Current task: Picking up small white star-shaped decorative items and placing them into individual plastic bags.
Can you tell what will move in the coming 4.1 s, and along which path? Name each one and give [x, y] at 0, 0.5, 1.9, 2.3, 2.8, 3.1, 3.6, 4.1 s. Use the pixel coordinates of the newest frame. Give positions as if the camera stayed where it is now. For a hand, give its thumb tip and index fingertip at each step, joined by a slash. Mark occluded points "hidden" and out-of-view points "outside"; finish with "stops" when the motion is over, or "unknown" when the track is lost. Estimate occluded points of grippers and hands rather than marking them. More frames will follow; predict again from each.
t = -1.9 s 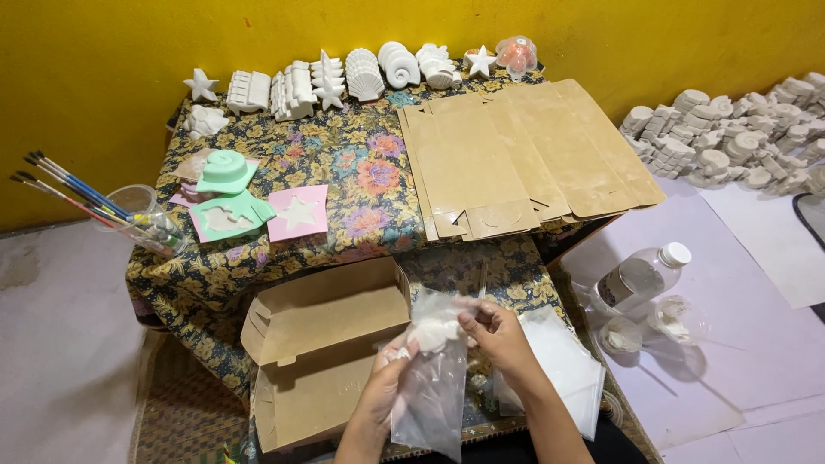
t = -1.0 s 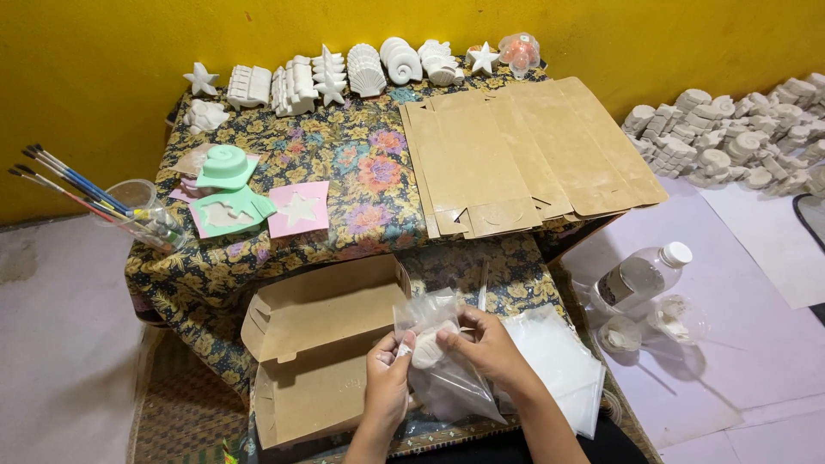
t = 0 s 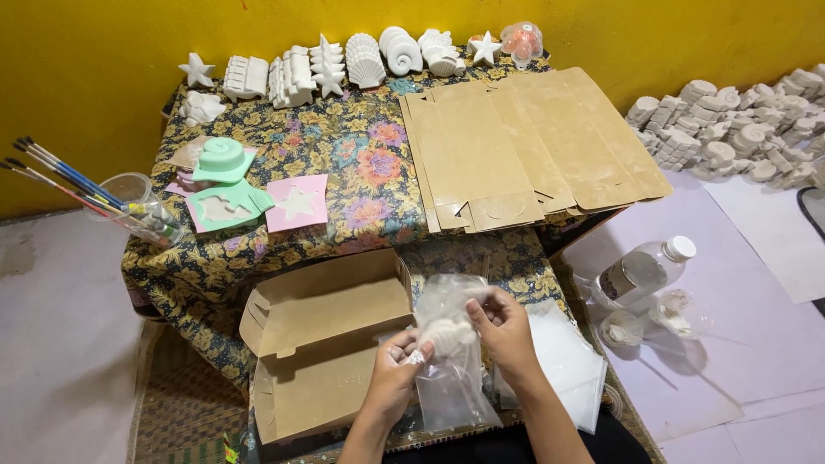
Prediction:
white fish figurine in clear plastic bag: [450, 345] [457, 359] [457, 323] [459, 317] [458, 313] [457, 317] [416, 324] [416, 332]
left hand: [434, 344]/[440, 331] [445, 373]/[445, 361] [435, 345]/[436, 336] [427, 337]/[432, 344] [416, 332]/[424, 329] [422, 332]/[430, 344] [403, 331]/[402, 324] [425, 339]/[415, 338]
right hand: [467, 302]/[468, 308] [472, 317]/[469, 331] [445, 340]/[444, 324] [459, 316]/[464, 345] [454, 317]/[455, 326] [454, 320]/[456, 317] [434, 367]/[435, 320] [465, 308]/[446, 300]

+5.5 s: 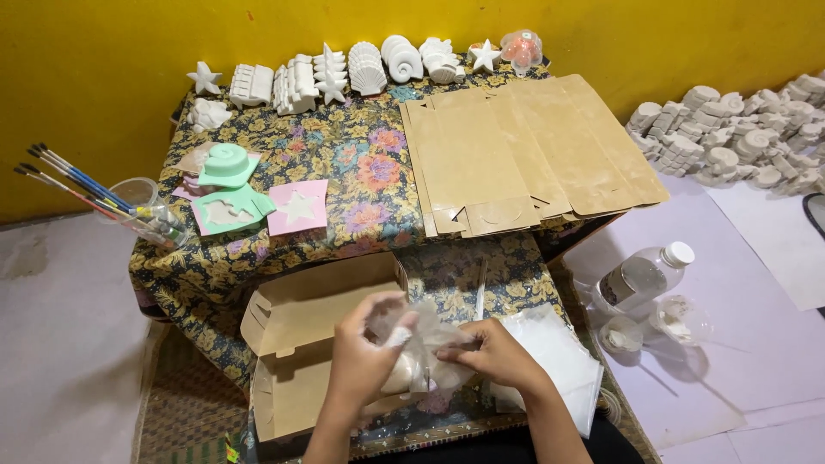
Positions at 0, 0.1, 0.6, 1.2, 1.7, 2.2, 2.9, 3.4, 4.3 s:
white fish figurine in clear plastic bag: [432, 348] [437, 344] [453, 301] [448, 310] [443, 308] [443, 306] [446, 315] stops
left hand: [415, 321]/[406, 299] [436, 312]/[418, 299] [441, 292]/[406, 256] [428, 319]/[431, 318] [416, 314]/[381, 283] [426, 323]/[403, 275] [403, 340]/[420, 323] [410, 330]/[422, 320] [415, 322]/[416, 295]
right hand: [436, 356]/[437, 361] [434, 361]/[433, 361] [476, 321]/[454, 339] [470, 316]/[465, 312] [465, 328]/[489, 301] [464, 327]/[460, 298] [467, 321]/[466, 307] [475, 314]/[468, 317] [468, 322]/[464, 299]

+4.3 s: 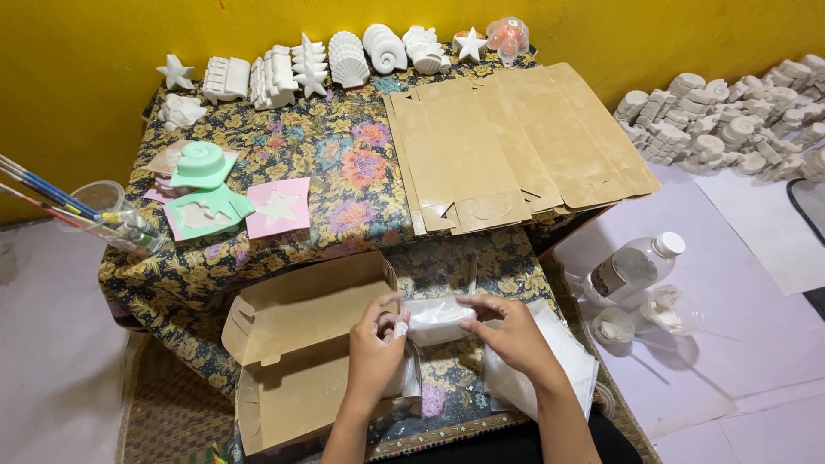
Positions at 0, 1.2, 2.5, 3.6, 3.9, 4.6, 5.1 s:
white fish figurine in clear plastic bag: [436, 321] [443, 332] [382, 362] [364, 376] stops
open brown cardboard box: [316, 352] [316, 352] [332, 352] [319, 351] [319, 351] [331, 343] [334, 346]
left hand: [406, 324]/[406, 297] [444, 355]/[432, 317] [335, 370]/[355, 391] [356, 409]/[331, 375] [269, 379]/[245, 362] [223, 368]/[232, 360] [229, 367]/[236, 357]
right hand: [460, 323]/[456, 299] [469, 317]/[459, 317] [389, 355]/[383, 353] [378, 367]/[366, 365] [377, 413]/[376, 374] [386, 298]/[381, 291] [438, 334]/[430, 321]

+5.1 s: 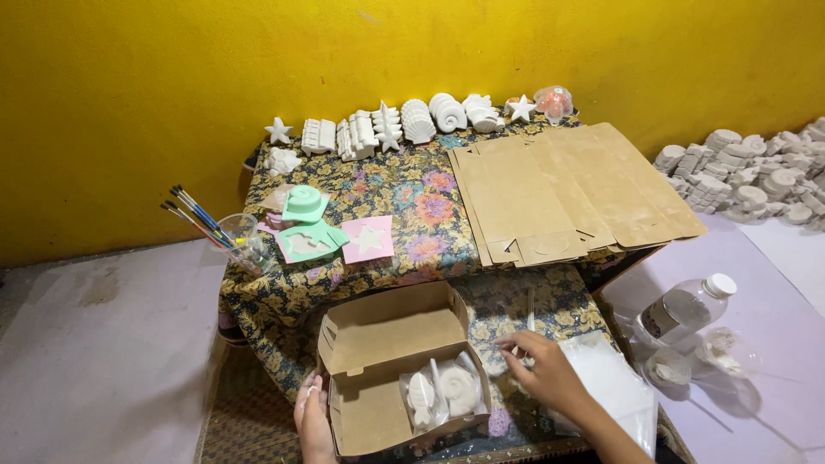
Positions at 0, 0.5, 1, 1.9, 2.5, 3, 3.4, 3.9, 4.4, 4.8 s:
open brown cardboard box: [402, 366] [401, 364] [400, 364] [402, 367] [396, 358] [398, 373] [396, 370] [387, 357] [404, 363] [404, 363]
white plaster starfish: [388, 138] [388, 138] [388, 138] [388, 138] [386, 134] [386, 143] [381, 149] [389, 146] [434, 268] [481, 325]
left hand: [316, 377]/[318, 370] [318, 376]/[321, 367] [319, 379]/[322, 366] [327, 383]/[327, 381] [326, 382]/[326, 368] [327, 392]/[330, 383] [326, 393]/[330, 384] [325, 379]/[328, 370] [297, 382]/[300, 369] [406, 365]/[405, 346]
right hand: [502, 358]/[494, 346] [605, 347]/[598, 336] [581, 331]/[572, 322] [454, 264]/[453, 256] [371, 158]/[377, 134] [368, 158]/[378, 127] [376, 155]/[386, 129] [390, 153]/[396, 155] [424, 279]/[437, 276] [475, 340]/[479, 328]

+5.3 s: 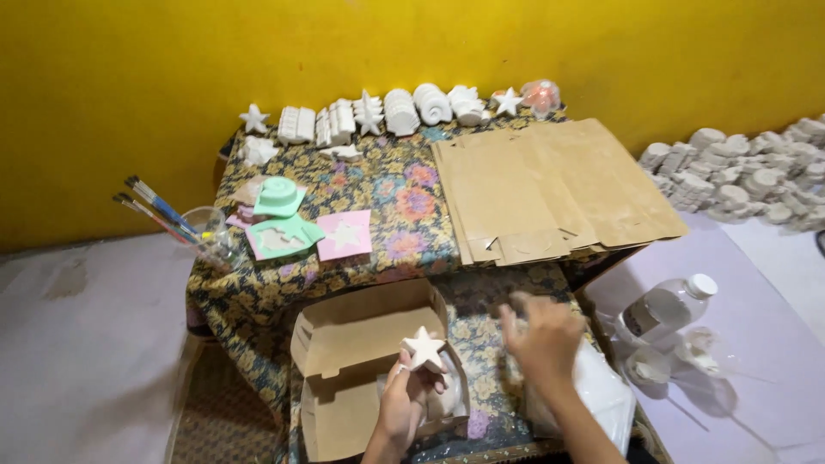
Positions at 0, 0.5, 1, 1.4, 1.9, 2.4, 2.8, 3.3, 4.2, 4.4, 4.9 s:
white plaster starfish: [424, 349] [455, 374] [473, 367] [477, 364] [484, 363] [485, 357] [483, 349] [481, 347] [495, 349] [478, 342] [477, 346]
small flat pale stick: [506, 300] [510, 293] [510, 341] [496, 362] [493, 357] [492, 356] [487, 355] [483, 355] [509, 349] [502, 341] [487, 349]
left hand: [403, 352]/[436, 346] [432, 356]/[469, 350] [438, 341]/[476, 362] [479, 360]/[477, 381] [485, 364]/[488, 380] [484, 365]/[484, 378] [485, 361]/[493, 352] [479, 358]/[484, 369] [495, 367]/[495, 362] [475, 360]/[468, 344] [474, 360]/[460, 328]
right hand: [503, 307]/[514, 293] [513, 314]/[507, 316] [511, 351]/[507, 352] [506, 355]/[486, 337] [501, 352]/[488, 347] [504, 353]/[487, 341] [503, 352]/[513, 363] [496, 354]/[506, 368] [500, 343]/[486, 350] [517, 343]/[499, 329] [500, 352]/[505, 361]

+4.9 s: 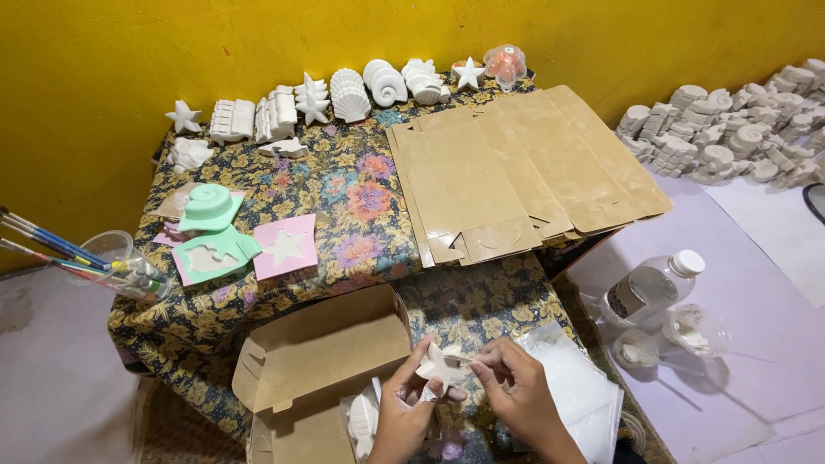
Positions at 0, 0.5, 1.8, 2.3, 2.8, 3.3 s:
small flat pale stick: [460, 360] [462, 363] [462, 376] stops
left hand: [443, 378]/[430, 338] [448, 379]/[435, 336] [430, 366]/[457, 377] stops
right hand: [473, 365]/[479, 374] [474, 367]/[481, 376] [472, 378]/[481, 384] [472, 383]/[480, 392] stops

